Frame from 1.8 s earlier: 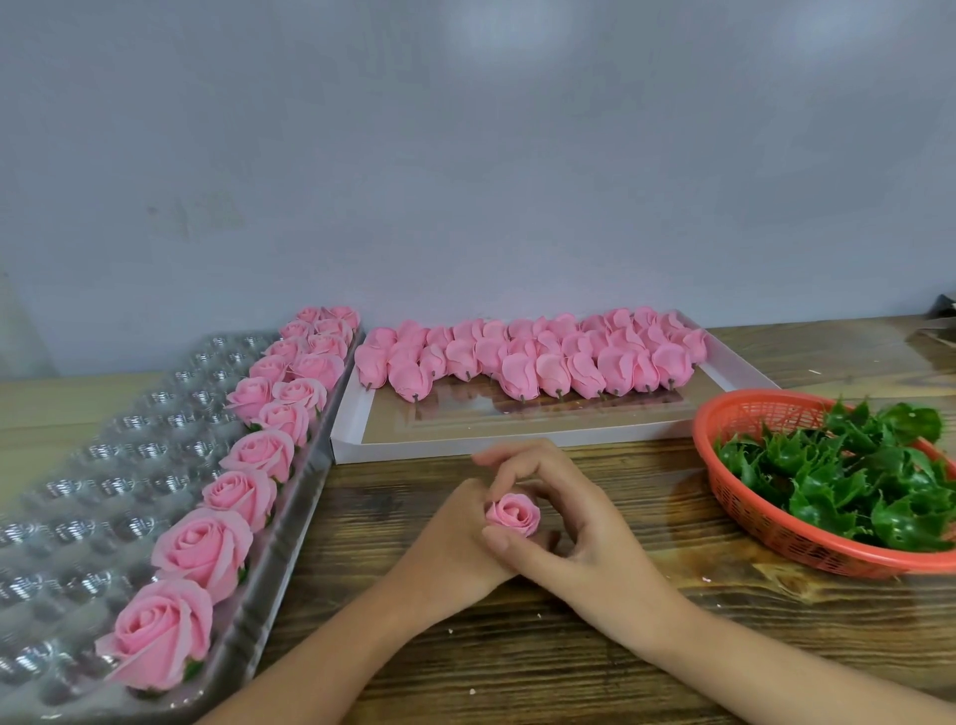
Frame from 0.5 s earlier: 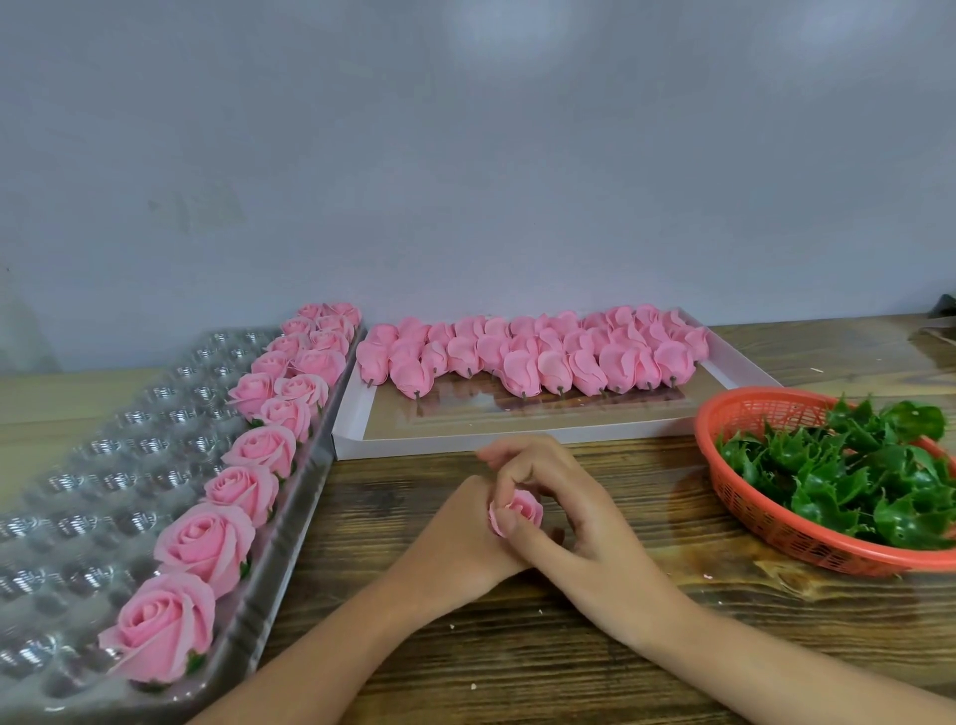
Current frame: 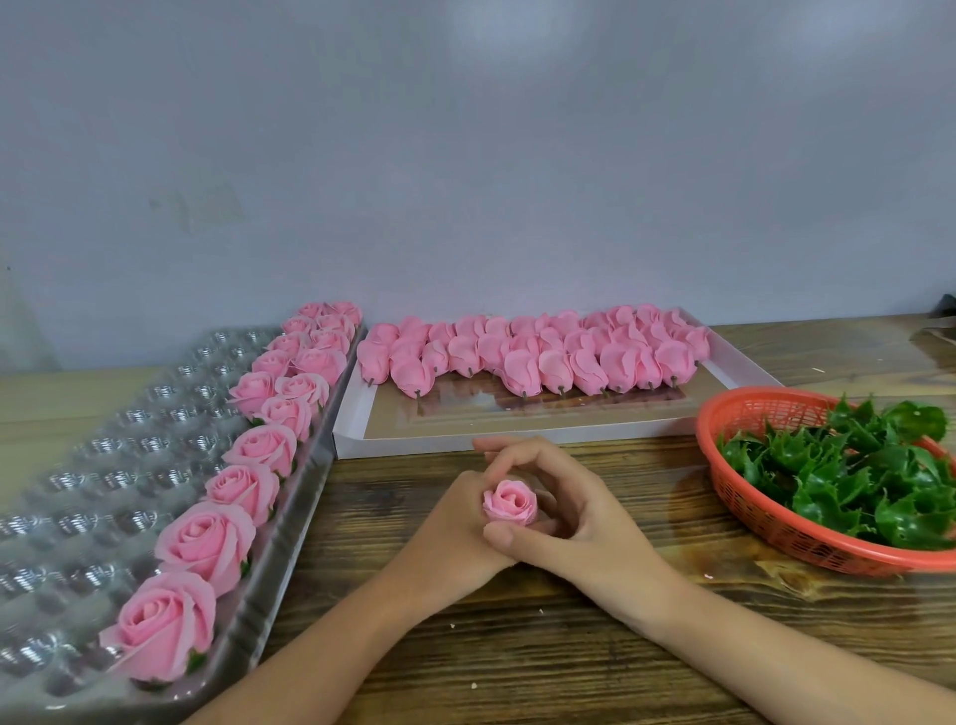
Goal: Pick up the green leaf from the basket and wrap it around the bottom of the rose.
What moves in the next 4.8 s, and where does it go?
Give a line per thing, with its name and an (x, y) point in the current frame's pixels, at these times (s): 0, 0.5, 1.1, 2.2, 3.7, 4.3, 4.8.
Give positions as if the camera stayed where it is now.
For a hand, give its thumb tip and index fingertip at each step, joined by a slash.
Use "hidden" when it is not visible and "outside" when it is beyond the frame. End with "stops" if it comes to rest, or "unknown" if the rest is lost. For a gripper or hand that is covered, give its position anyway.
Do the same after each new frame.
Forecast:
pink rose with green base: (509, 502) (506, 502) (504, 503) (502, 501) (512, 509) (514, 507) (489, 490)
left hand: (564, 519)/(567, 530) (562, 523)/(569, 526) (553, 524)/(558, 521) (556, 516)/(549, 522) (538, 520)/(534, 534) (511, 503)/(528, 521) (554, 495)/(549, 505)
right hand: (481, 525)/(485, 483) (492, 507)/(480, 489) (528, 525)/(483, 491) (526, 461)/(525, 479) (482, 523)/(500, 507) (502, 522)/(501, 523) (489, 507)/(492, 497)

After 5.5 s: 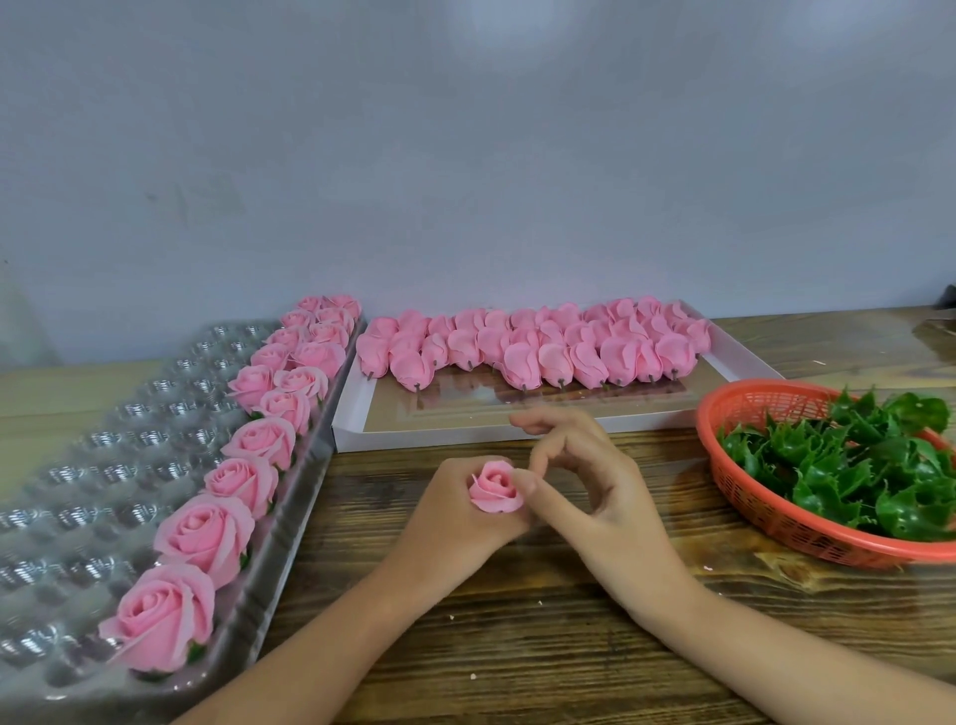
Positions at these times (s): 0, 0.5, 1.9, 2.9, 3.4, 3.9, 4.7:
pink rose with green base: (496, 487) (492, 485) (504, 496) (513, 502) (510, 499) (503, 491) (508, 506)
left hand: (545, 502)/(536, 509) (533, 484)/(526, 495) (556, 506)/(545, 513) (555, 518)/(553, 519) (553, 507)/(533, 532) (557, 506)/(548, 512) (572, 527)/(575, 521)
right hand: (514, 473)/(523, 489) (500, 477)/(500, 509) (492, 500)/(491, 474) (485, 509)/(484, 491) (492, 497)/(495, 487) (491, 499)/(498, 459) (480, 514)/(482, 505)

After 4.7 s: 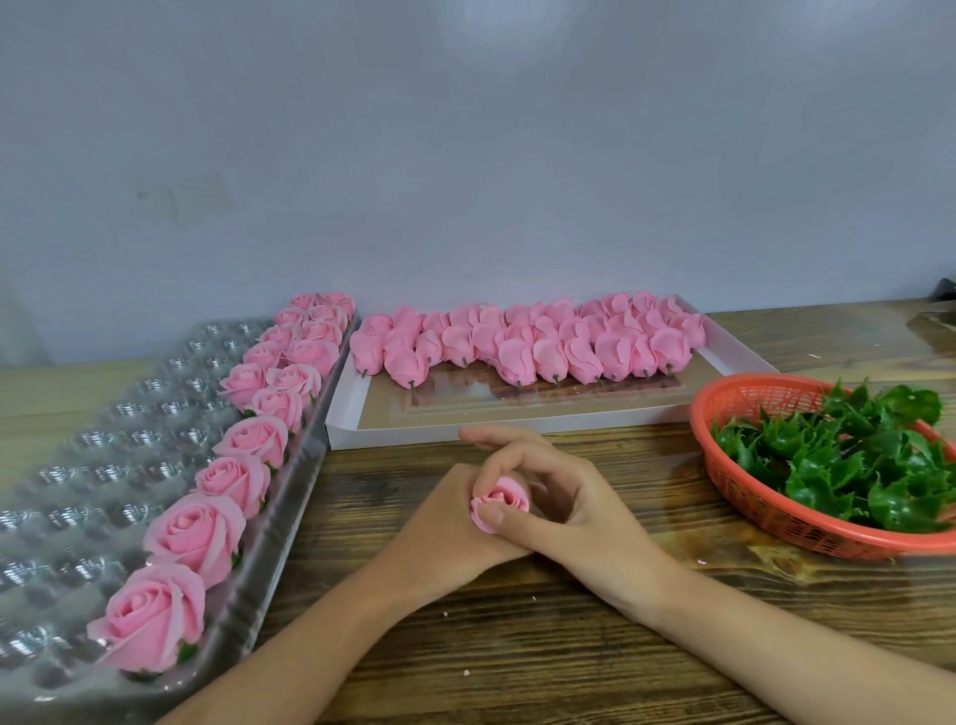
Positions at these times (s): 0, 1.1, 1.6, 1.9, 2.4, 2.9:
left hand: (565, 523)/(568, 517) (563, 527)/(552, 510) (521, 535)/(512, 488) (568, 530)/(560, 519) (547, 529)/(541, 508) (537, 521)/(536, 521)
right hand: (472, 511)/(474, 502) (473, 519)/(475, 506) (475, 522)/(489, 504) (473, 516)/(481, 508) (469, 514)/(465, 502) (482, 488)/(449, 462)

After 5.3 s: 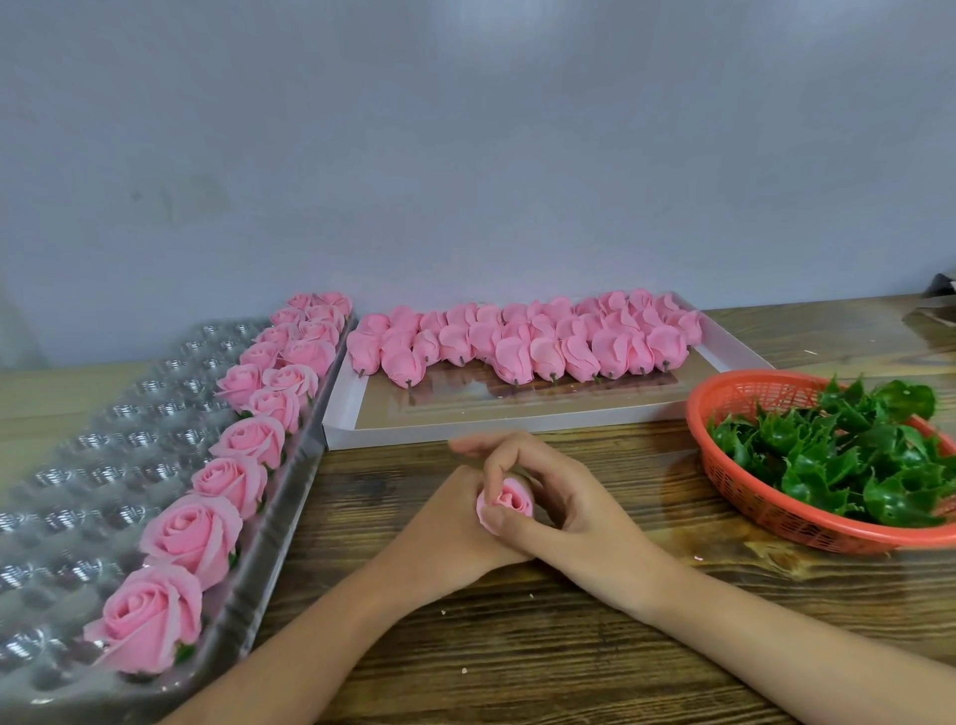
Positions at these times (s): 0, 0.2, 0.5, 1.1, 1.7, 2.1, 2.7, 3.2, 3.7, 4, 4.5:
pink rose with green base: (505, 502) (507, 502) (504, 502) (501, 504) (481, 490) (490, 501) (493, 495) (503, 499) (500, 494) (506, 519) (209, 273)
right hand: (478, 509)/(488, 505) (477, 515)/(480, 511) (472, 522)/(464, 504) (464, 528)/(459, 512) (491, 467)/(450, 449) (493, 462)/(451, 459) (468, 521)/(447, 459) (475, 488)/(451, 465) (462, 505)/(451, 464) (484, 542)/(446, 467) (499, 481)/(462, 446)

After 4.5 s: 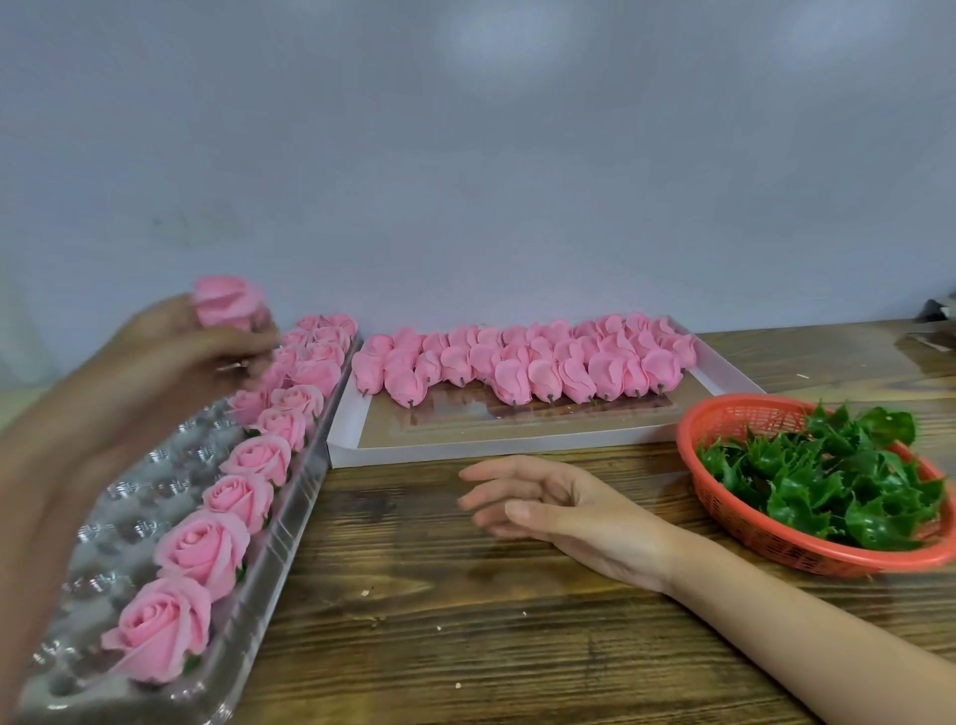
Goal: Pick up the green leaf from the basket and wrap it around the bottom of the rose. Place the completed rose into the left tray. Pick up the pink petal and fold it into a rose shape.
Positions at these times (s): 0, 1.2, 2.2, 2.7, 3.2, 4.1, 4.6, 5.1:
pink rose with green base: (229, 305) (234, 424) (235, 430) stops
pink rose bud: (544, 380) (544, 380) (544, 380) (544, 380) (544, 380) (539, 372) (521, 342) (508, 450)
left hand: (270, 345)/(262, 330) (239, 451)/(240, 426) (228, 461)/(225, 439) (492, 448)/(473, 459) (552, 577)/(536, 604) (549, 556)/(515, 581) (543, 547)/(503, 583) (522, 520)/(520, 498)
right hand: (494, 500)/(460, 466) (493, 508)/(464, 493) (495, 508)/(467, 497) (499, 505)/(471, 497) (519, 443)/(514, 438) (551, 378)/(545, 346) (551, 361)/(548, 308) (522, 480)/(519, 417)

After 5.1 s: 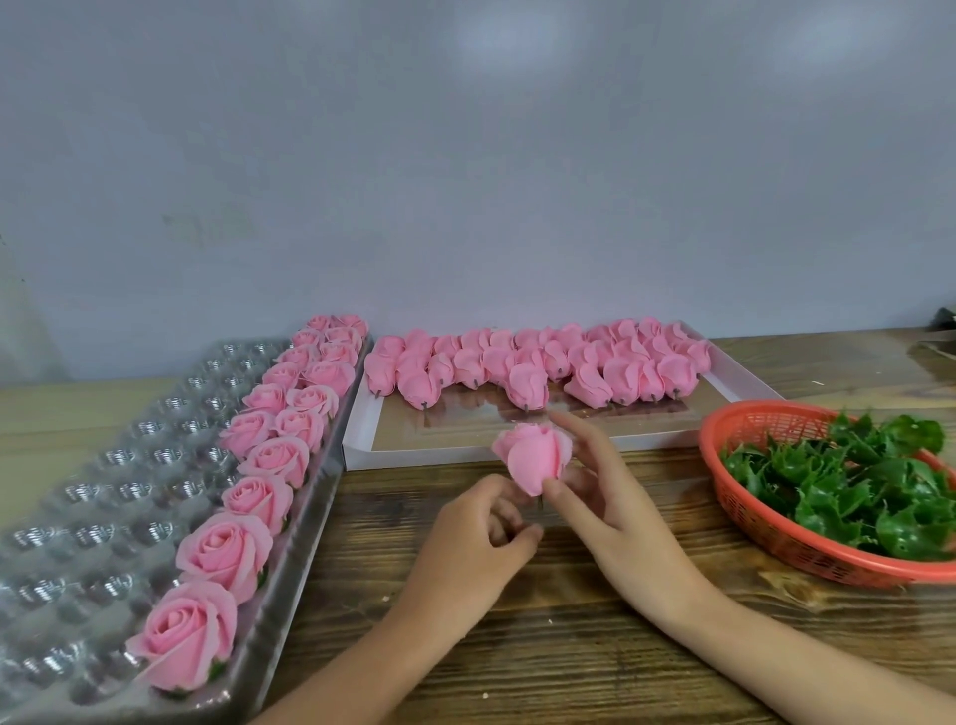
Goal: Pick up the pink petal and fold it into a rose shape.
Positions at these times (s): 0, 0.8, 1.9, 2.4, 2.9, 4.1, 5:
pink rose bud: (533, 454) (514, 492) (526, 518) (541, 543) (526, 518) (525, 520) (526, 531)
left hand: (544, 526)/(543, 504) (533, 518)/(536, 477) (553, 524)/(540, 517) (569, 542)/(543, 519) (550, 526)/(543, 531) (548, 523)/(531, 523) (550, 529)/(534, 520)
right hand: (545, 485)/(542, 421) (509, 528)/(505, 481) (500, 544)/(508, 508) (542, 488)/(545, 518) (494, 559)/(511, 497) (502, 543)/(517, 487) (507, 540)/(515, 510)

